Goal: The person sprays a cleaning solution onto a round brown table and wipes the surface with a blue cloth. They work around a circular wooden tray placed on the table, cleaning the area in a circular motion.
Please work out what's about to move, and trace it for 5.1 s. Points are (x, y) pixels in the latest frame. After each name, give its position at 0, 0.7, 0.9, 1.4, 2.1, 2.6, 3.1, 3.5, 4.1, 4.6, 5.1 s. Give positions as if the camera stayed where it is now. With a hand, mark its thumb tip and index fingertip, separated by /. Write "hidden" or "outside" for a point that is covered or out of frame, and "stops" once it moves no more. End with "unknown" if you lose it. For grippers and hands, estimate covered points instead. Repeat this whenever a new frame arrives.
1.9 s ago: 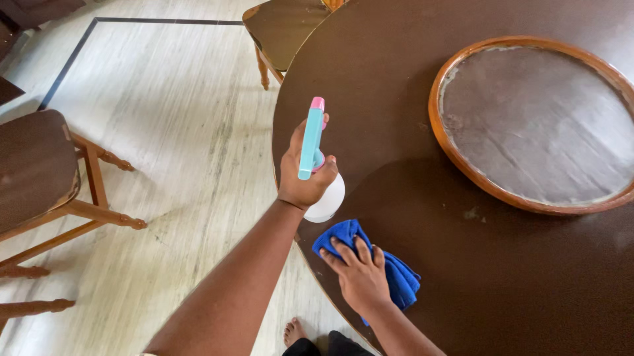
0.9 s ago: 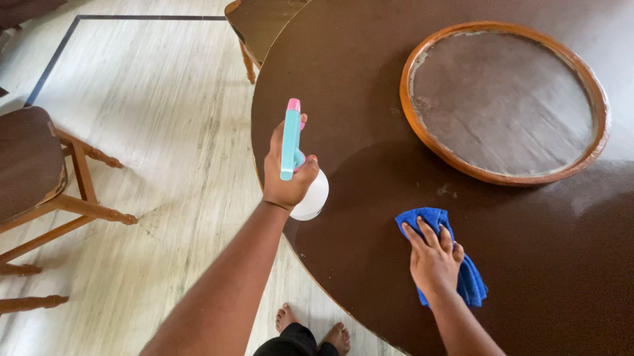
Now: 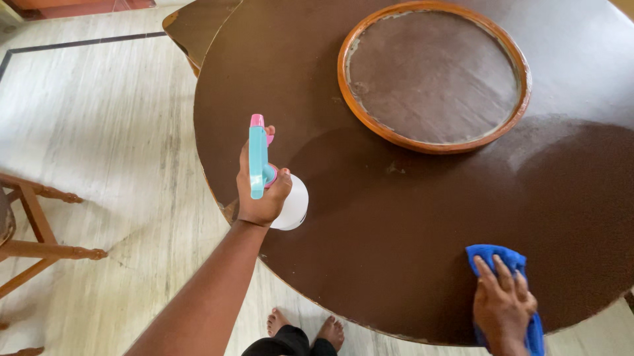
white spray bottle with teal and pink trigger: (274, 182) (280, 183) (280, 183) (284, 185) (279, 180) (196, 158) (188, 115) (195, 112) (199, 115) (205, 116) (207, 113)
blue cloth: (505, 295) (426, 250) (401, 264) (549, 306) (423, 303) (348, 267) (281, 218) (333, 175) (289, 217) (385, 227) (434, 235)
left hand: (283, 173)/(260, 130) (287, 175)/(268, 136) (288, 176)/(267, 133) (291, 175)/(273, 133) (284, 166)/(262, 128) (203, 135)/(182, 107) (196, 103)/(178, 68) (208, 104)/(190, 64) (211, 108)/(196, 67) (215, 114)/(207, 71) (221, 110)/(213, 70)
right hand: (480, 281)/(480, 259) (405, 235)/(408, 209) (377, 256)/(371, 231) (533, 286)/(540, 265) (393, 313)/(377, 301) (324, 292)/(305, 282) (254, 230)/(240, 219) (312, 164)/(310, 148) (267, 216)/(258, 195) (369, 209)/(371, 190) (424, 207)/(436, 192)

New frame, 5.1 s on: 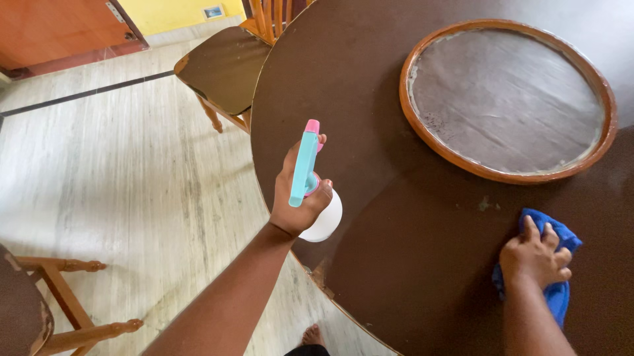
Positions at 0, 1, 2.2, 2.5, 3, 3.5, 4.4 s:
white spray bottle with teal and pink trigger: (313, 189) (333, 179) (405, 208) (430, 212) (431, 210) (444, 207) (431, 206)
blue cloth: (538, 265) (532, 259) (559, 303) (606, 321) (612, 299) (596, 241) (600, 211)
left hand: (329, 183)/(314, 140) (349, 174)/(340, 130) (414, 195)/(402, 154) (439, 203)/(432, 159) (447, 203)/(430, 158) (460, 199)/(436, 151) (448, 198)/(432, 159)
right hand: (519, 236)/(526, 217) (512, 238)/(524, 217) (528, 287)/(530, 262) (574, 303)/(578, 279) (572, 287)/(573, 260) (569, 218)/(575, 194) (571, 196)/(562, 176)

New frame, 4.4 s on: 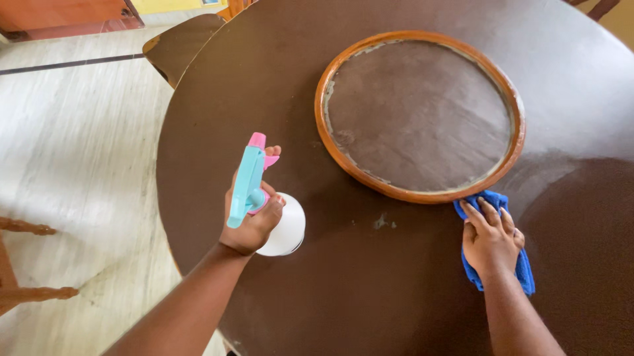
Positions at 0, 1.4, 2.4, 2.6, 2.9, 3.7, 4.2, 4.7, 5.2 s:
white spray bottle with teal and pink trigger: (262, 204) (272, 205) (272, 207) (264, 201) (214, 180) (150, 137) (153, 132) stops
blue cloth: (494, 241) (421, 321) outside outside outside (236, 269) (339, 224) (325, 216) (253, 220)
left hand: (281, 199)/(272, 157) (283, 199)/(271, 154) (283, 198)/(273, 153) (275, 189)/(269, 151) (222, 167)/(214, 128) (169, 129)/(138, 87) (167, 127)/(150, 83) (164, 133)/(159, 88) (170, 131)/(155, 84)
right hand: (472, 221)/(467, 201) (393, 307)/(395, 275) outside outside outside/(420, 331) (210, 283)/(192, 269) (325, 206)/(326, 188) (311, 195)/(322, 175) (232, 214)/(229, 192)

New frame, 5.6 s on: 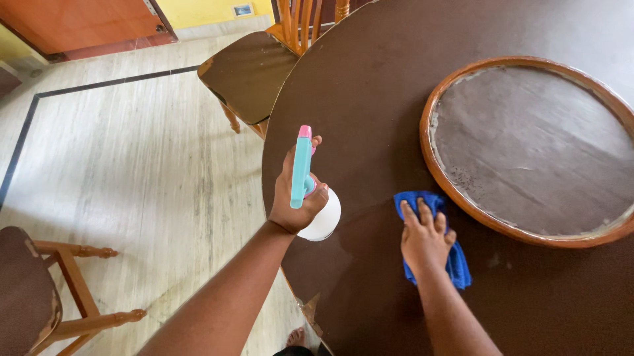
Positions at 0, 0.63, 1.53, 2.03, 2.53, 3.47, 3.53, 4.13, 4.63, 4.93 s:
white spray bottle with teal and pink trigger: (310, 190) (312, 190) (290, 155) (276, 139) stops
blue cloth: (432, 238) (467, 275) (359, 255) (405, 249) (410, 211) (382, 201) (393, 203) (441, 248) (390, 191) (412, 198)
left hand: (321, 190)/(309, 141) (324, 184)/(308, 136) (302, 149)/(285, 106) (291, 135)/(278, 93) (291, 134)/(278, 92) (291, 144)/(284, 100) stops
right hand: (407, 226)/(405, 203) (449, 249)/(455, 228) (335, 247)/(325, 224) (383, 237)/(377, 218) (394, 193)/(397, 173) (365, 188)/(367, 168) (379, 185)/(383, 166) (438, 223)/(452, 217) (373, 175)/(382, 157) (394, 184)/(401, 164)

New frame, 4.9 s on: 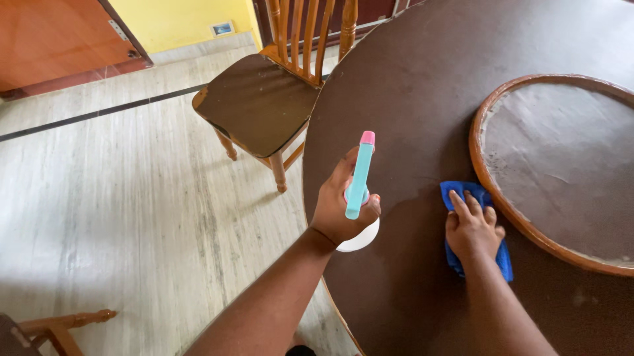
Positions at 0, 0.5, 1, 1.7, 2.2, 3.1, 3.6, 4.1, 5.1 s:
white spray bottle with teal and pink trigger: (357, 200) (344, 223) (335, 274) outside outside (321, 325) (336, 233) (334, 222) (338, 222)
blue cloth: (475, 230) (432, 242) (418, 297) (561, 326) outside (427, 325) (435, 346) (418, 265) (438, 223)
left hand: (375, 200)/(364, 146) (357, 218)/(336, 165) (352, 265)/(345, 200) outside outside (338, 322)/(356, 293) (349, 225)/(346, 176) (349, 213)/(337, 169) (352, 218)/(336, 170)
right hand: (453, 215)/(455, 193) (402, 236)/(395, 211) (395, 301)/(375, 278) (527, 318)/(513, 292) outside (401, 338)/(374, 317) outside (392, 263)/(374, 245) (414, 206)/(410, 186)

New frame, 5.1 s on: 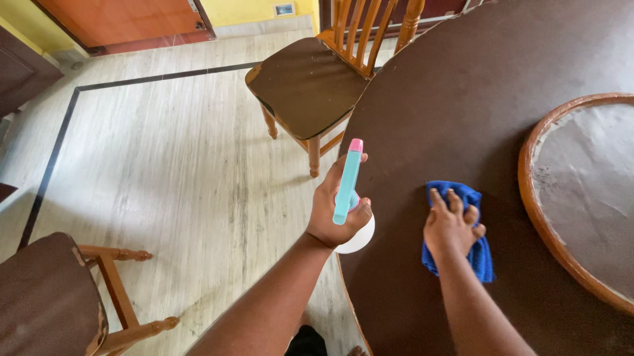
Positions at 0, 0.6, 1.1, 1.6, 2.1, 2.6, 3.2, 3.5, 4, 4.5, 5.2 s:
white spray bottle with teal and pink trigger: (351, 206) (350, 202) (393, 240) (453, 276) (445, 269) (444, 267) (443, 265) (442, 264) (444, 268) (439, 262) (445, 271)
blue cloth: (457, 230) (498, 314) outside outside outside outside outside outside outside outside outside
left hand: (365, 204)/(357, 155) (361, 198)/(346, 146) (406, 241)/(401, 187) (466, 277)/(468, 222) (460, 267)/(465, 226) (459, 268)/(465, 226) (458, 264)/(456, 212) (457, 262)/(455, 213) (460, 266)/(462, 214) (452, 260)/(453, 210) (459, 269)/(462, 217)
right hand: (435, 209)/(434, 188) (467, 297)/(463, 271) outside outside outside outside outside outside outside/(572, 348) outside/(427, 353) outside

